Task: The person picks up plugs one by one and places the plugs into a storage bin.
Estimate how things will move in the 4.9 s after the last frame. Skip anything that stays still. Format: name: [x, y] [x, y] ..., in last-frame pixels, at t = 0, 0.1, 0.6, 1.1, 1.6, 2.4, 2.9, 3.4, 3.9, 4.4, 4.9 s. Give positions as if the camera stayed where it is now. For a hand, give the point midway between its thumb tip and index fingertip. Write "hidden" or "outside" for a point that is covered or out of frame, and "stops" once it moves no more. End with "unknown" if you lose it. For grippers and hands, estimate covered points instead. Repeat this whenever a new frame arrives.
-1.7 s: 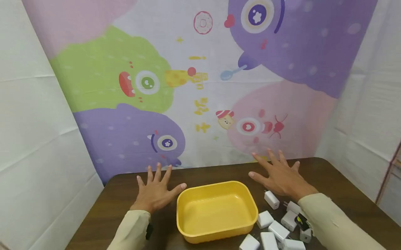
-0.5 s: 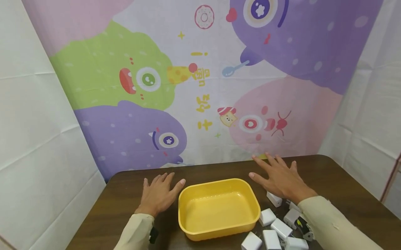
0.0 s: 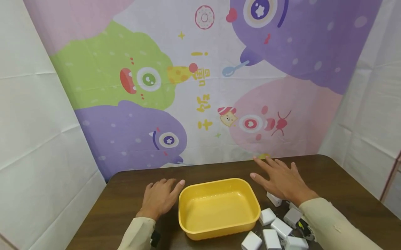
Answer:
left hand: [179, 178] [179, 178] [178, 179] [179, 181] [178, 186] [180, 189] [182, 190] [183, 194] [183, 194] [182, 198] [181, 199]
right hand: [249, 164] [249, 164] [250, 164] [252, 166] [251, 170] [253, 172] [253, 183] [257, 191] [265, 198] [275, 199] [281, 202]

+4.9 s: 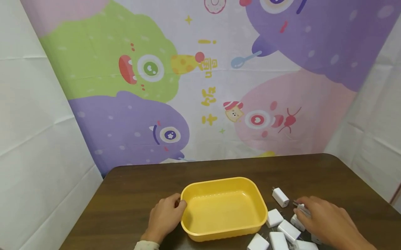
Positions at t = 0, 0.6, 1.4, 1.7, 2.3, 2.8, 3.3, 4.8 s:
white plug adapter: [305, 210] [305, 210] [305, 210] [306, 205] [306, 204] [307, 204] [308, 201] [300, 197]
right hand: [289, 204] [298, 204] [300, 203] [297, 202] [297, 201] [299, 200] [301, 194] [292, 190]

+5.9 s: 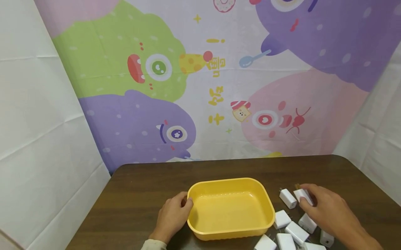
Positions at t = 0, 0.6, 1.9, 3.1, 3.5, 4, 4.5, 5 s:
white plug adapter: [303, 197] [300, 197] [283, 196] [258, 196] [249, 198] [240, 200] [228, 202] [224, 206]
right hand: [293, 189] [290, 190] [275, 191] [253, 192] [244, 195] [235, 197] [224, 199] [218, 202]

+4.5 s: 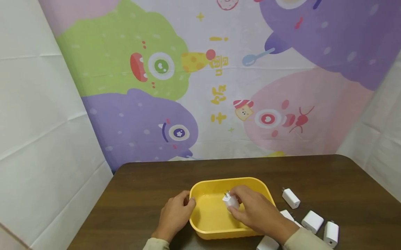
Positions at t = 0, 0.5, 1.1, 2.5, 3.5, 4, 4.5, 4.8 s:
white plug adapter: [231, 201] [226, 205] [218, 209] [209, 223] stops
right hand: [226, 199] [221, 201] [212, 205] [212, 206] [243, 207] [262, 209] [277, 215] [282, 219]

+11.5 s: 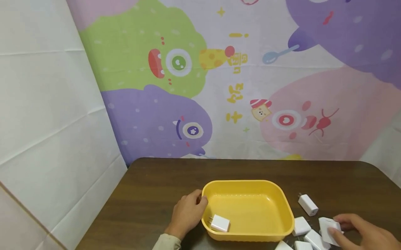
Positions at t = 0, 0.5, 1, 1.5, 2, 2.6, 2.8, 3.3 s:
white plug adapter: [330, 231] [322, 229] [315, 228] [308, 225] [300, 220] [293, 214] [293, 213] [282, 211]
right hand: [323, 224] [317, 221] [309, 215] [305, 212] [298, 208] [292, 203] [291, 200] [279, 197]

